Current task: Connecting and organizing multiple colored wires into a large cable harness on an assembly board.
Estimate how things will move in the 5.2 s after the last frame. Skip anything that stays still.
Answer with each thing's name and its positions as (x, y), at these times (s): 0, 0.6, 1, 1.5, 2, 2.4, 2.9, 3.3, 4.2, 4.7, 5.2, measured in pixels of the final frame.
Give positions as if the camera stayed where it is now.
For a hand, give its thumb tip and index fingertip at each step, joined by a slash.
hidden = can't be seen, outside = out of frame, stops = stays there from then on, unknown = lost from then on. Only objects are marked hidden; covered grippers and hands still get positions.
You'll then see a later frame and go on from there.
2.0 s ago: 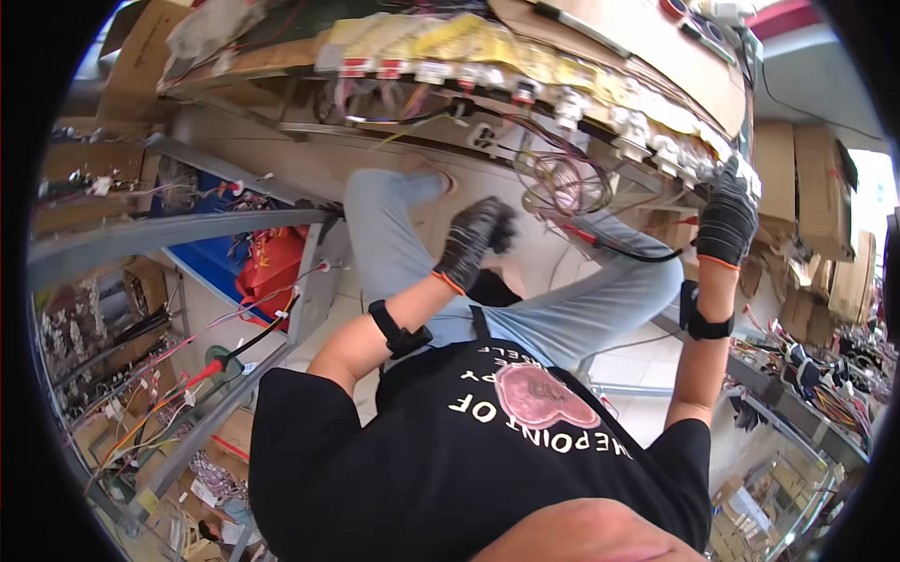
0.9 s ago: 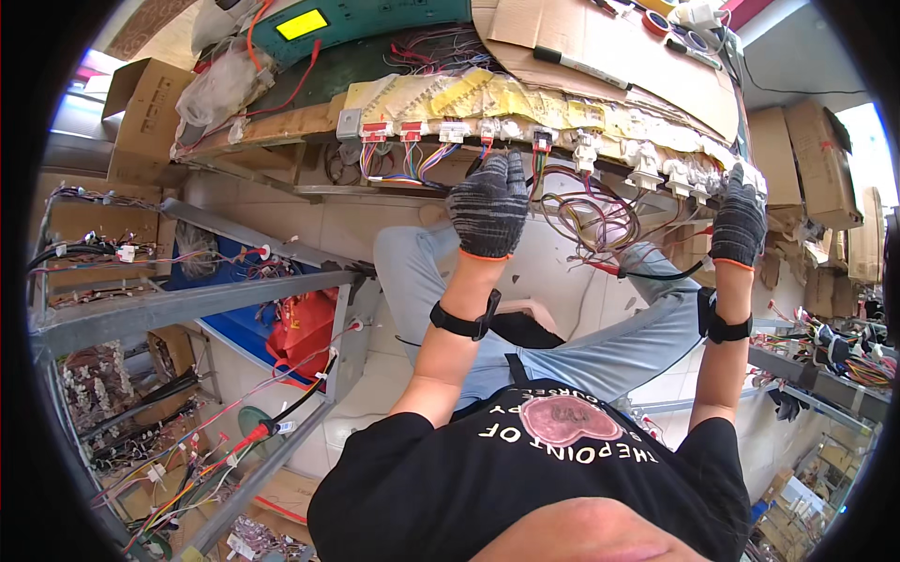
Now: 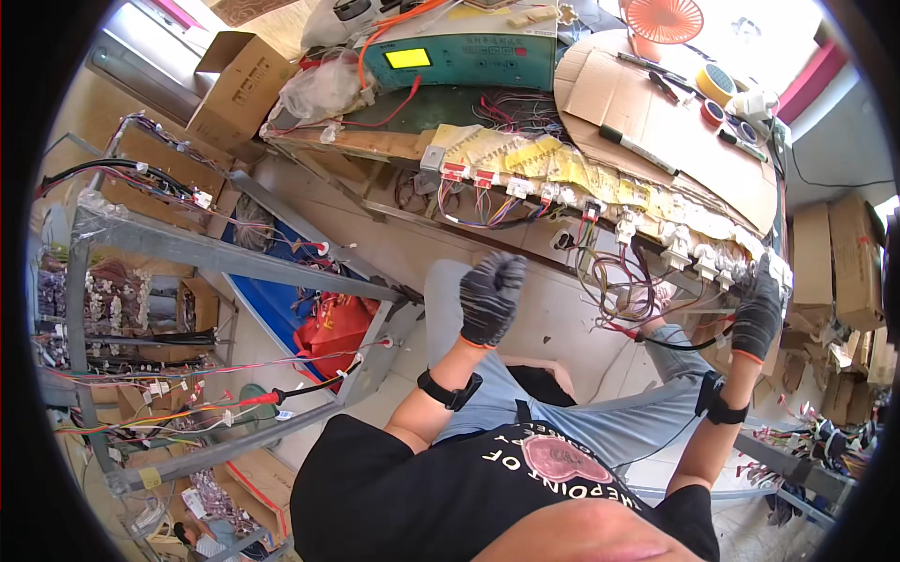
left hand: (522, 264)/(515, 257) (499, 203)/(508, 200) (509, 206)/(518, 201) (515, 228)/(516, 214) (513, 202)/(515, 198) (513, 205)/(517, 199) (512, 197)/(523, 195) (472, 198)/(485, 193) (483, 202)/(487, 196) (486, 196)/(494, 196) (479, 196)/(481, 196)
right hand: (754, 275)/(761, 269) (551, 309)/(543, 304) (531, 301)/(523, 298) (539, 296)/(532, 292) (534, 298)/(526, 293) (527, 293)/(519, 292) (527, 257)/(526, 242) (515, 250)/(510, 238) (520, 234)/(513, 220) (513, 202)/(506, 197) (508, 201)/(507, 195)

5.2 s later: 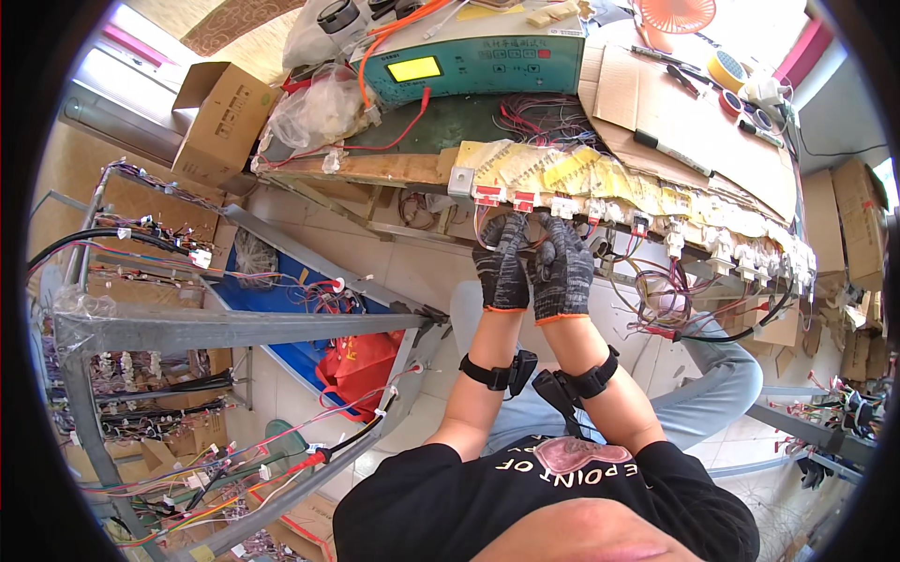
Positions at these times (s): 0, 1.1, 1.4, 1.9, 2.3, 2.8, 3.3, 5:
multicolored wire harness: (658, 295) (661, 296) (660, 297) (659, 297) (668, 293) (668, 293) (668, 293) (645, 379)
black and white marker pen: (672, 153) (672, 153) (672, 153) (672, 153) (672, 153) (671, 154) (692, 203) (748, 142)
left hand: (514, 219)/(516, 219) (521, 221)/(529, 215) (519, 216)/(526, 216) (517, 217)/(529, 217) (510, 233)/(516, 230) (654, 147)/(657, 131) (614, 308)/(610, 299) (596, 397)/(585, 357)
right hand: (547, 223)/(544, 216) (542, 238)/(541, 216) (544, 228)/(538, 218) (539, 235)/(532, 218) (543, 237)/(540, 227) (680, 310)/(645, 328) (656, 199)/(664, 208) (566, 376)/(567, 356)

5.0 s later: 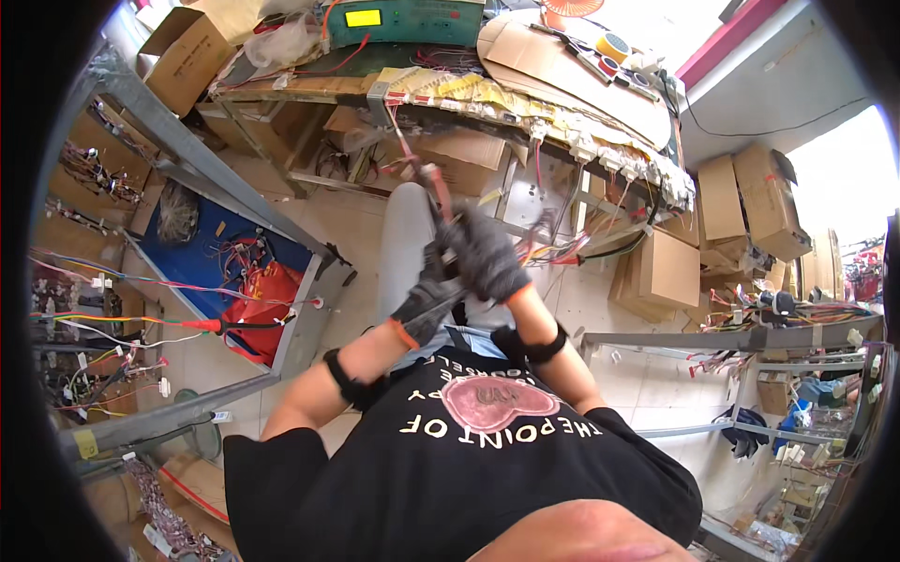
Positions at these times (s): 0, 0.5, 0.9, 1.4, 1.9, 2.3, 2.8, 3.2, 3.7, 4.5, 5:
multicolored wire harness: (520, 246) (468, 219) (504, 264) (508, 346) (505, 330) (530, 317) (764, 486) (872, 366) hidden hidden hidden
multicolored wire harness: (190, 325) (190, 325) (190, 325) (190, 325) (190, 325) (190, 325) (190, 325) (190, 325) (190, 325) (60, 379) (326, 296)
left hand: (477, 271)/(464, 235) (361, 277)/(352, 266) (474, 317)/(479, 290) (443, 357)/(446, 343) (430, 312)/(426, 303) (507, 275)/(503, 269) (825, 364)/(832, 372) (851, 277)/(855, 277) outside unknown
right hand: (444, 233)/(445, 219) (654, 162)/(664, 163) (654, 204)/(648, 191) (631, 261)/(639, 253) (662, 236)/(673, 231) (608, 355)/(618, 325) outside unknown

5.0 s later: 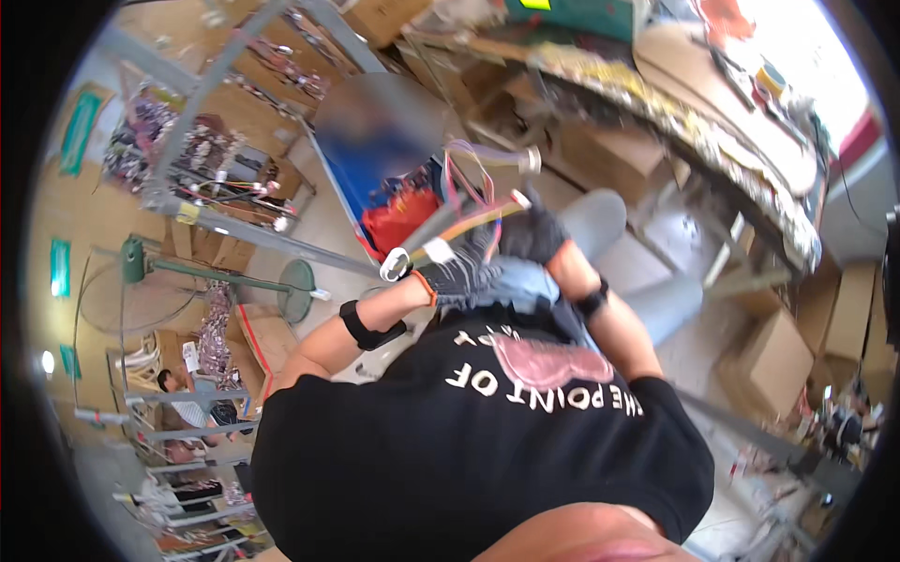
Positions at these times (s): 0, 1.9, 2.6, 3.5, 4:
multicolored wire harness: (457, 225) (491, 299) (459, 308) (501, 298) (504, 297)
left hand: (489, 270)/(493, 236) (486, 161)/(514, 153) (465, 169)/(494, 158) (489, 186)/(504, 165) (496, 190)/(504, 179)
right hand: (524, 183)/(481, 202) (519, 235)/(510, 217) (569, 103)/(549, 88) (549, 90)/(539, 96) (551, 86)/(539, 92)

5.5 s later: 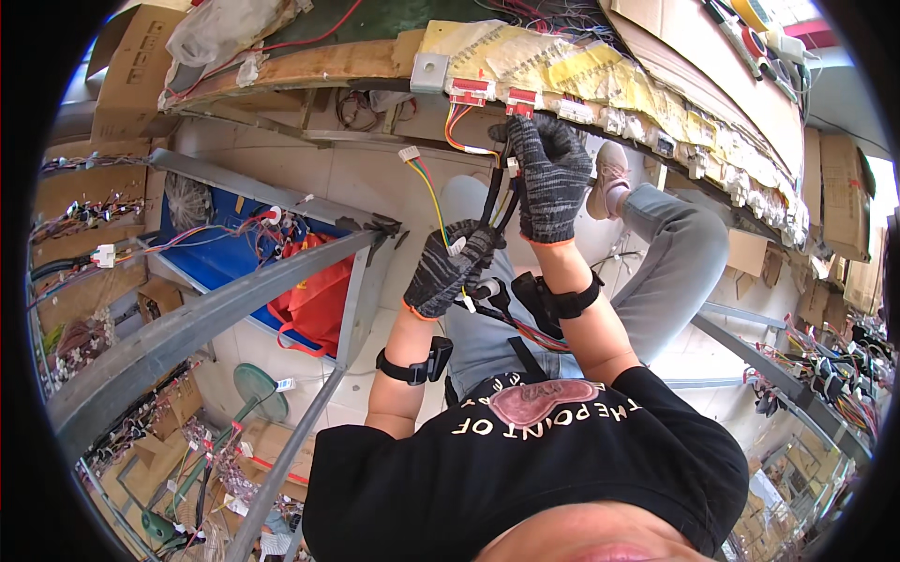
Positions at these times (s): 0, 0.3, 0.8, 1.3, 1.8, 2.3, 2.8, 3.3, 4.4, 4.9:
multicolored wire harness: (506, 316) (510, 312) (514, 315) (525, 312) (525, 307) (548, 303) (573, 281) (579, 283) (594, 322) (607, 385)
left hand: (485, 233)/(496, 238) (482, 229)/(493, 234) (487, 226)/(497, 231) (499, 225)/(507, 231) (501, 226)/(508, 229) (520, 217)/(526, 216) (464, 213)/(474, 201) (531, 228)/(517, 207) (588, 325)/(601, 299) (611, 349)/(604, 346)
right hand: (519, 123)/(515, 125) (546, 148)/(542, 153) (547, 127)/(530, 126) (558, 140)/(538, 137) (566, 140)/(543, 139) (598, 191)/(559, 189) (600, 147)/(580, 148) (593, 142)/(576, 146) (672, 211)/(661, 203) (635, 384)/(614, 375)

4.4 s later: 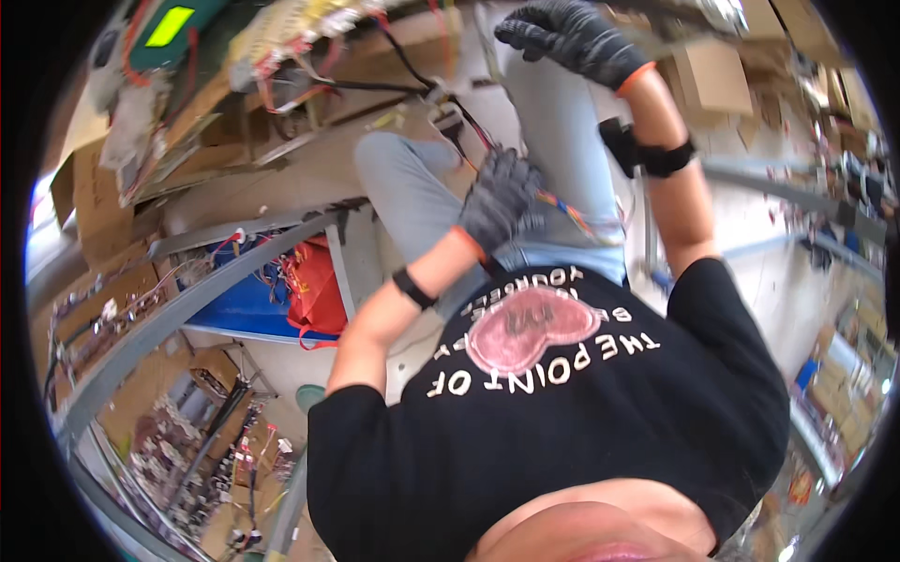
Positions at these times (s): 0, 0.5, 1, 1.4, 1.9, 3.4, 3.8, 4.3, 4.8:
multicolored wire harness: (541, 200) (547, 254) (528, 150) (552, 120) (546, 73) (607, 164) (528, 124) (528, 91) (537, 78)
left hand: (537, 206)/(536, 173) (531, 209)/(535, 214) (513, 160)/(515, 142) (516, 90)/(507, 80) (501, 33)/(480, 39) (653, 120)/(633, 60) (582, 134)/(576, 135) (621, 107)/(617, 102) (622, 34)/(630, 57)
right hand: (513, 36)/(513, 40) (578, 241)/(546, 238) (602, 113)/(597, 118) (596, 59)/(593, 37) (592, 28)/(597, 16) (645, 132)/(632, 127) (609, 161)/(607, 151) (679, 64)/(677, 49) (653, 25)/(649, 15)

